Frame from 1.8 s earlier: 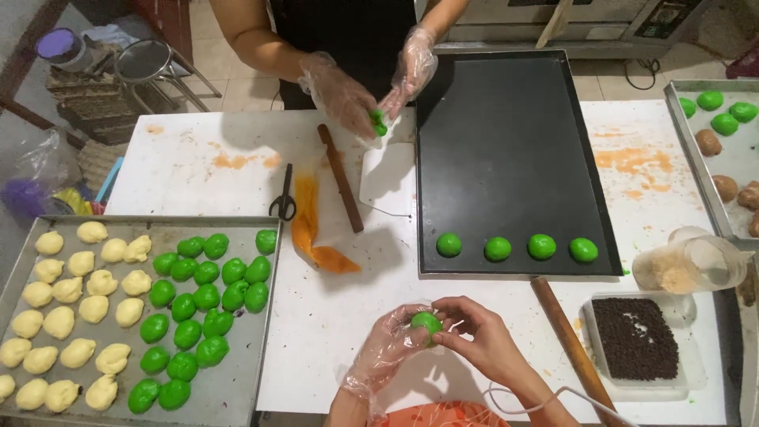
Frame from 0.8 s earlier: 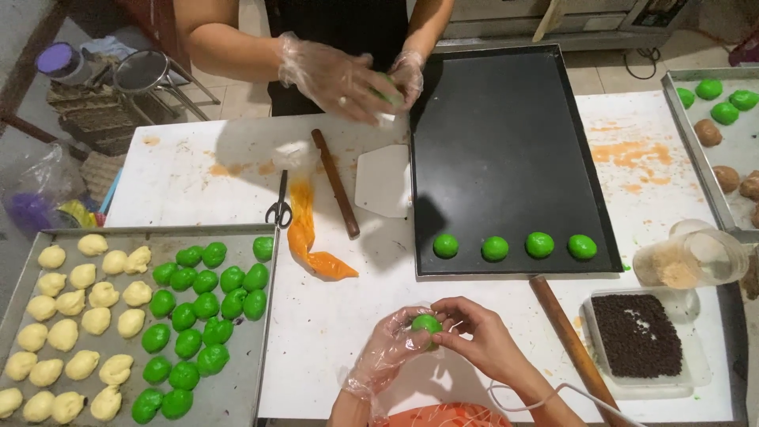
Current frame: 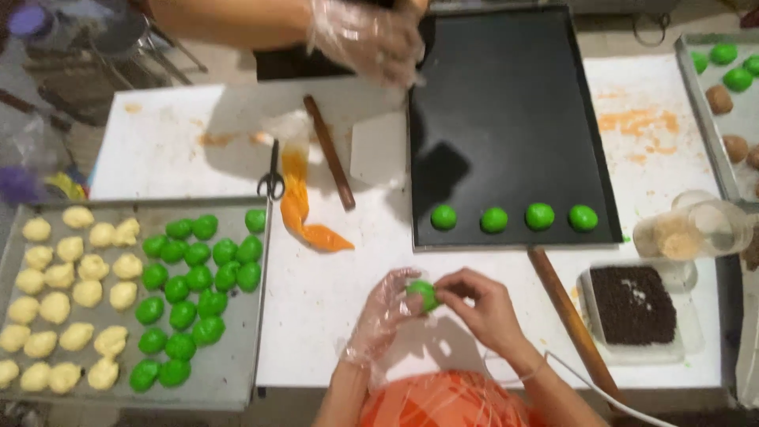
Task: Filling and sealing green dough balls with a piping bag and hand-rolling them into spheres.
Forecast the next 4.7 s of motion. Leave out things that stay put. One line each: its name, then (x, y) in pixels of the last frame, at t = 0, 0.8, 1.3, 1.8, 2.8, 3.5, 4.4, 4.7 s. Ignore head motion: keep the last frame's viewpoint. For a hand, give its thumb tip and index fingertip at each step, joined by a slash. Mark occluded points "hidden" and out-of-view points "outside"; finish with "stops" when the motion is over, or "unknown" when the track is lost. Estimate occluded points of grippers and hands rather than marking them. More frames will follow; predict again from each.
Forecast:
green dough ball: (422, 294) (426, 297) (447, 180) (440, 179) stops
green dough ball: (255, 221) (255, 221) (255, 221) (255, 221) hidden (361, 282) (377, 290) (359, 301)
left hand: (424, 303)/(418, 276) (427, 297)/(433, 280) (455, 183)/(444, 161) (449, 167)/(428, 127) (259, 210)/(258, 208) (326, 260)/(352, 263) (330, 263)/(363, 265) (322, 261)/(348, 286)
right hand: (437, 294)/(435, 288) (438, 304)/(434, 294) (516, 287)/(540, 251) (491, 278)/(493, 260) (398, 303)/(387, 306) (370, 279)/(369, 259) (392, 294)/(390, 285) (393, 299)/(411, 257)

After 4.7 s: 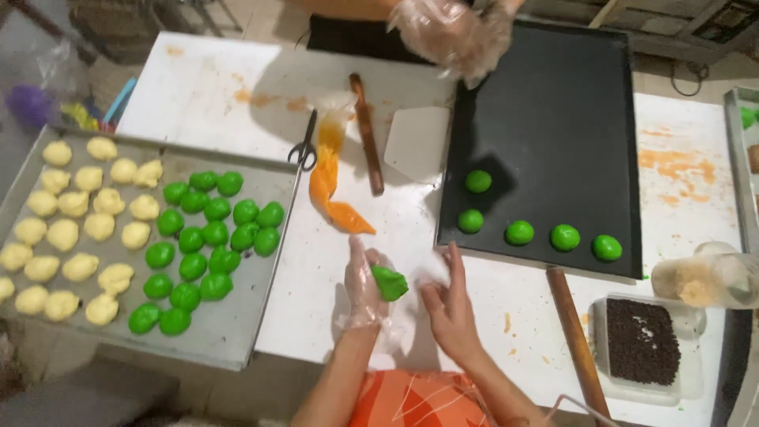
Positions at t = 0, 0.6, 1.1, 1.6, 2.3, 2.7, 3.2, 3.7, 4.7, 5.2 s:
green dough ball: (389, 282) (366, 275) (346, 265) (324, 290) (341, 294) (342, 293) (327, 289) (397, 264) (412, 252) (421, 255)
piping bag with orange filling: (324, 176) (324, 176) (324, 176) (337, 183) (345, 199) (344, 200) (335, 188) stops
left hand: (353, 237)/(375, 266) (360, 282)/(379, 267) (357, 263)/(356, 251) (354, 293)/(333, 269) (375, 301)/(361, 280) (378, 299)/(360, 278) (359, 293)/(332, 271) (386, 269)/(372, 248) (361, 246)/(387, 243) (402, 271)/(406, 262)
right hand: (423, 286)/(445, 249) (390, 288)/(384, 282) (345, 352)/(332, 303) (332, 218)/(338, 215) (342, 202)/(339, 231) (341, 202)/(336, 229) (366, 279)/(363, 282) (420, 262)/(414, 259) (467, 246)/(440, 245) (419, 285)/(410, 259)

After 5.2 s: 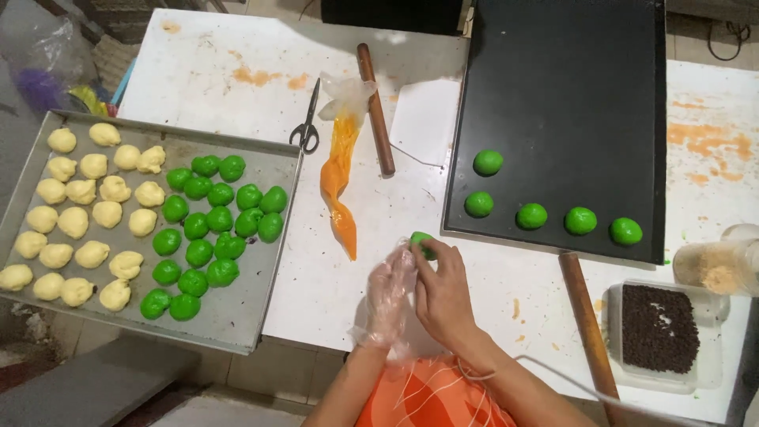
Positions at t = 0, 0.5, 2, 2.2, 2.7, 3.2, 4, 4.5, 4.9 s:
green dough ball: (422, 244) (418, 250) (418, 268) (418, 272) (417, 281) (418, 276) (420, 279) (423, 279) (415, 273)
left hand: (405, 259)/(409, 249) (406, 245)/(399, 234) (427, 276)/(418, 241) (422, 276)/(427, 260) (417, 278)/(433, 261) (429, 288)/(426, 249) (422, 283)/(431, 272) (418, 269)/(423, 247) (417, 277)/(418, 260)
right hand: (422, 274)/(412, 247) (442, 270)/(451, 242) (428, 284)/(426, 258) (430, 286)/(426, 271) (429, 290)/(424, 274) (432, 291)/(436, 255) (422, 291)/(437, 269) (438, 277)/(434, 268) (436, 279)/(430, 270)

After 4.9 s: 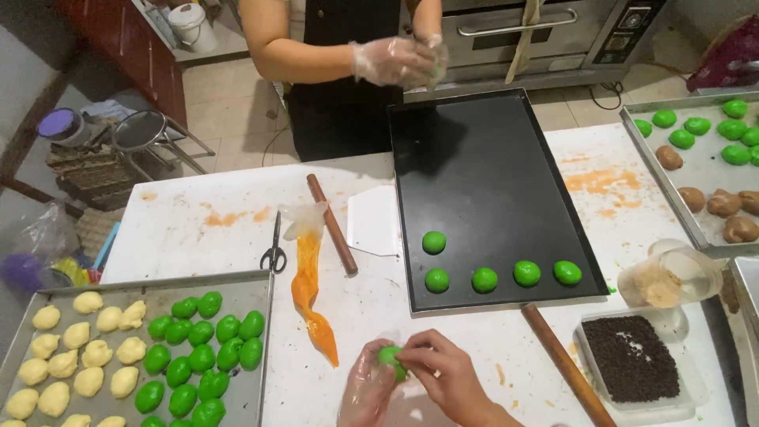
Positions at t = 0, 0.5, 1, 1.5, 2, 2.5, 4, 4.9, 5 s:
green dough ball: (393, 361) (402, 360) (394, 363) (405, 361) (455, 287) (467, 236) stops
green dough ball: (251, 325) (251, 325) (251, 325) (251, 325) (251, 325) (251, 325) (215, 334) (350, 364) (354, 368)
left hand: (391, 364)/(391, 347) (393, 369)/(390, 331) (402, 365)/(397, 332) (406, 367)/(412, 344) (416, 343)/(395, 304) (353, 355)/(334, 329) (268, 323)/(266, 308) (330, 343)/(365, 345) (337, 342)/(357, 347)
right hand: (407, 362)/(399, 355) (409, 355)/(404, 351) (410, 363)/(399, 352) (416, 361)/(408, 353) (447, 295)/(450, 280) (486, 216)/(503, 194) (401, 377)/(406, 390) (376, 346)/(372, 333) (376, 349)/(372, 344)

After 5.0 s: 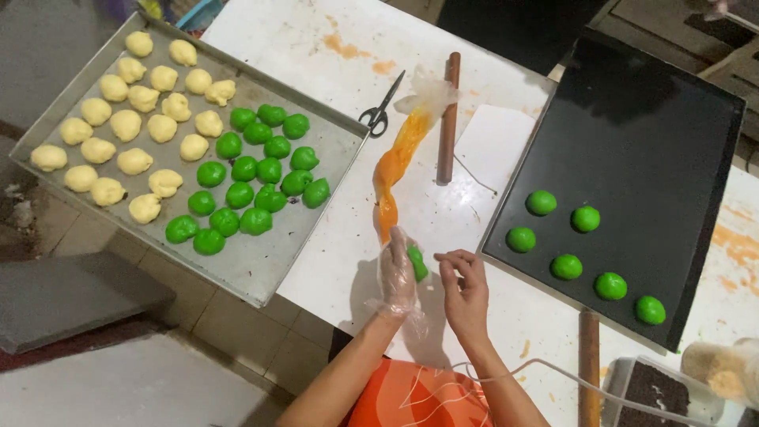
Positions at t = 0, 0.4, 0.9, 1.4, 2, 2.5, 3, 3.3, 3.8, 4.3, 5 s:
green dough ball: (415, 263) (419, 260) (393, 279) (388, 258) (351, 254) (378, 269) (382, 266) (358, 261) (407, 255) (415, 255) (428, 249)
piping bag with orange filling: (391, 165) (391, 165) (391, 165) (391, 165) (391, 165) (405, 172) (406, 172) (401, 164) (394, 159) stops
left hand: (402, 232)/(414, 246) (396, 227)/(411, 245) (397, 270)/(405, 250) (386, 255)/(398, 255) (374, 259)/(360, 240) (401, 284)/(387, 263) (410, 282)/(396, 261) (391, 274)/(373, 253) (419, 303)/(397, 228) (390, 255)/(390, 244) (423, 274)/(404, 233)
right hand: (444, 261)/(438, 253) (418, 278)/(419, 259) (383, 311)/(395, 259) (395, 298)/(408, 258) (387, 203)/(407, 203) (407, 172)/(400, 203) (409, 172)/(397, 206) (390, 188)/(405, 191) (433, 258)/(419, 249) (445, 260)/(432, 253) (433, 285)/(425, 253)

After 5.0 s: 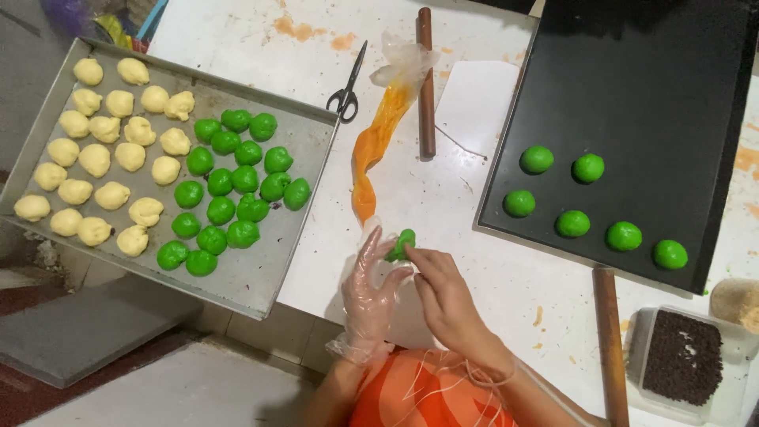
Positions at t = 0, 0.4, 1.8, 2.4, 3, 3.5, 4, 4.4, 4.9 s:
green dough ball: (402, 246) (411, 257) (431, 256) (429, 269) (449, 270) (428, 258) (410, 260) (415, 279) (397, 276)
left hand: (408, 267)/(379, 229) (401, 258)/(386, 228) (428, 277)/(407, 231) (451, 289)/(438, 247) (442, 273)/(457, 257) (445, 270)/(438, 248) (430, 298)/(408, 228) (429, 275)/(421, 269) (410, 268)/(407, 262)
right hand: (420, 277)/(406, 246) (441, 269)/(448, 232) (436, 266)/(435, 253) (441, 288)/(446, 270) (450, 285)/(458, 258) (439, 313)/(460, 244) (465, 278)/(476, 245) (477, 266)/(479, 252) (494, 266)/(484, 259)

